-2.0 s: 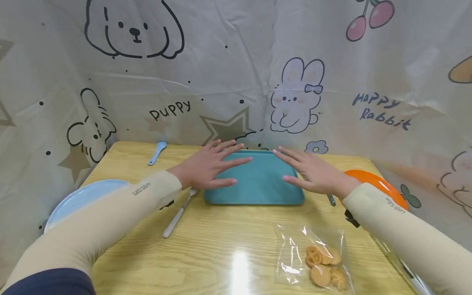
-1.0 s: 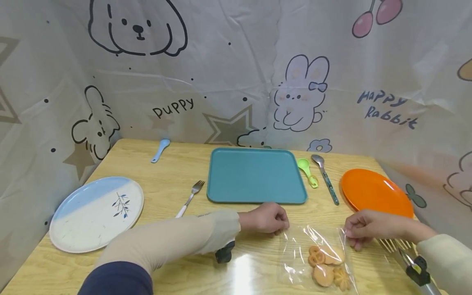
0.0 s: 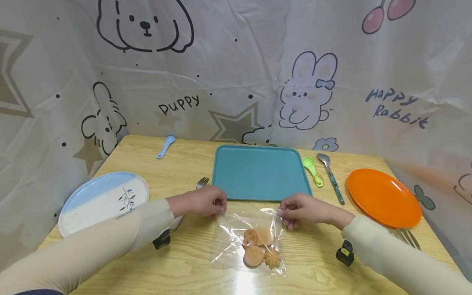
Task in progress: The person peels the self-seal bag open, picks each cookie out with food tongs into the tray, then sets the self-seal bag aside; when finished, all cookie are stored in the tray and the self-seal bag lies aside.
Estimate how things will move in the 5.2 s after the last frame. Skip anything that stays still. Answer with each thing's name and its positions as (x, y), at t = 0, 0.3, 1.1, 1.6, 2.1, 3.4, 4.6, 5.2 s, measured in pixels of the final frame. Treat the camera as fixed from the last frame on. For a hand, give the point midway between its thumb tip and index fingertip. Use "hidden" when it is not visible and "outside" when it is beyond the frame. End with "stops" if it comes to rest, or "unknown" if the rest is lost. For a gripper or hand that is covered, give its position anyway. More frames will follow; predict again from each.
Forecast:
left hand: (224, 210) (230, 209) (254, 214) stops
right hand: (279, 216) (272, 213) (268, 208) (270, 207) (278, 204) (283, 229) (291, 249) (291, 256)

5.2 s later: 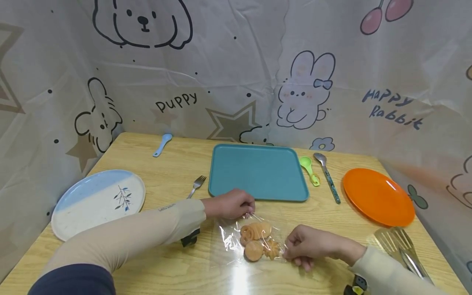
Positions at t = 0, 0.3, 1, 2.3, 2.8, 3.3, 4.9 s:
left hand: (252, 211) (252, 211) (252, 209) (233, 226) (228, 220) (229, 216) (230, 215)
right hand: (288, 255) (293, 254) (277, 230) (278, 226) (278, 226) (281, 225) (398, 264)

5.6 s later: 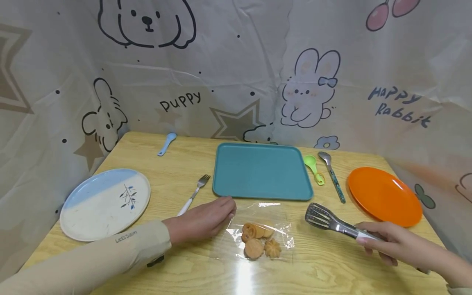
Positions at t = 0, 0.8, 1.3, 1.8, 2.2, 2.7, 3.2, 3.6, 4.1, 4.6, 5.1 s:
metal food tongs: (351, 231) (317, 229) (310, 231) (340, 227) (330, 186) (270, 158) (257, 156) (260, 161) (298, 173) (341, 221) (316, 227)
small golden swirl cookie: (266, 233) (266, 233) (265, 230) (290, 218) (291, 171) (244, 149) (234, 151) stops
right hand: (354, 238) (322, 235) (316, 236) (344, 232) (331, 194) (276, 166) (264, 163) (266, 164) (302, 181) (348, 225) (326, 233)

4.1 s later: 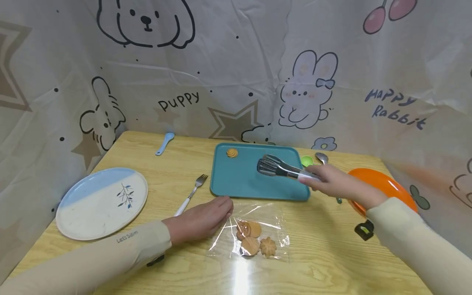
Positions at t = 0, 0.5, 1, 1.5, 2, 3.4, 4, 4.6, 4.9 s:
metal food tongs: (295, 173) (337, 221) (312, 227) (296, 227) (311, 224) (287, 158) (278, 160) (305, 177) (330, 205)
pale round cookie: (254, 229) (254, 229) (254, 229) (253, 229) (264, 222) (260, 147) (253, 153) stops
right hand: (299, 181) (344, 225) (322, 232) (306, 231) (320, 228) (290, 165) (283, 166) (311, 186) (336, 209)

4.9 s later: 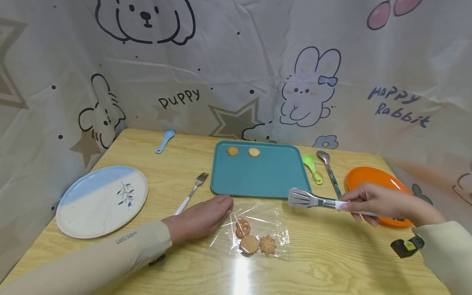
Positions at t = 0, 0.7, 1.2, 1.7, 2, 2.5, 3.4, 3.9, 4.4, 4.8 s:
metal food tongs: (332, 204) (309, 221) (316, 227) (293, 223) (287, 222) (288, 220) (334, 219) (314, 184) (305, 170) (314, 168)
pretzel-shaped cookie: (243, 228) (243, 228) (243, 228) (243, 228) (242, 227) (244, 224) (287, 214) (274, 171) (276, 155) (276, 156)
right hand: (337, 209) (318, 224) (325, 230) (304, 227) (297, 226) (298, 225) (341, 223) (317, 187) (304, 174) (311, 170)

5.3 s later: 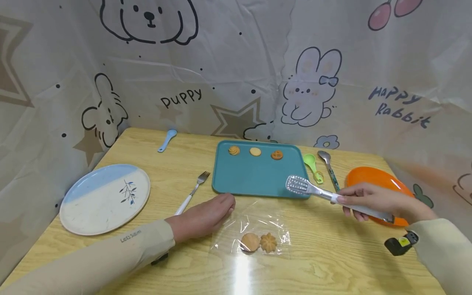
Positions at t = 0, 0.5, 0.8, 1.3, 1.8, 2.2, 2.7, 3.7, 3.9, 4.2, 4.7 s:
metal food tongs: (330, 197) (331, 229) (322, 234) (314, 231) (309, 231) (309, 226) (317, 227) (317, 231) (315, 232) (311, 231) (308, 230)
flower-shaped cookie: (268, 242) (268, 242) (268, 242) (265, 243) (265, 243) (265, 238) (268, 235) (262, 239) (261, 239) (258, 238) (255, 237)
right hand: (335, 201) (341, 232) (333, 237) (324, 233) (313, 232) (315, 229) (325, 230) (326, 233) (325, 234) (321, 234) (318, 233)

